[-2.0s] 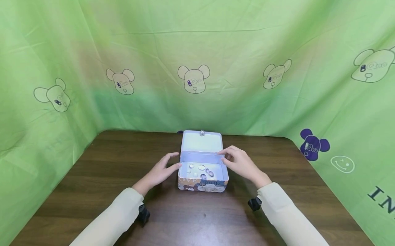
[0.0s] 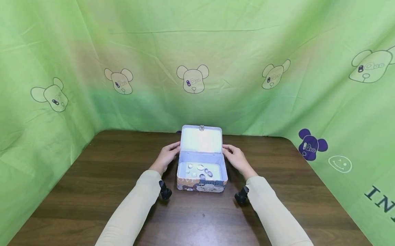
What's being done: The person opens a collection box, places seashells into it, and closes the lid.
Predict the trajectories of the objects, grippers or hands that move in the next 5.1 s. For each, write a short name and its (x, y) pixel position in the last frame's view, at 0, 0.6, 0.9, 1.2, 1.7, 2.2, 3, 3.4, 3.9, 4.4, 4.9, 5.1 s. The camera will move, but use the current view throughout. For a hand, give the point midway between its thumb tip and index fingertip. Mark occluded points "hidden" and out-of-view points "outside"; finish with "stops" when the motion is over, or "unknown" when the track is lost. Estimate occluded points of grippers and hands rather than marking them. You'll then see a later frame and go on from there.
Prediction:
bear-patterned tin box with hinged lid: (202, 161) (202, 159) (202, 159) (202, 160) (203, 161) (203, 161) (203, 164) (203, 167) (202, 170) stops
left hand: (191, 144) (192, 143) (191, 141) (191, 135) (192, 129) (192, 131) (190, 139) (190, 145) (189, 153) (190, 160) (190, 164) (190, 166)
right hand: (232, 147) (233, 146) (234, 146) (234, 147) (234, 148) (236, 150) (226, 154) (218, 158) (213, 165) (212, 175) (212, 183) (212, 186)

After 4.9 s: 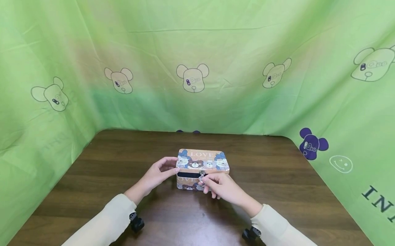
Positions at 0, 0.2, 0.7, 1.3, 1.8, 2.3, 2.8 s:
right hand: (212, 183) (212, 186) (211, 189) stops

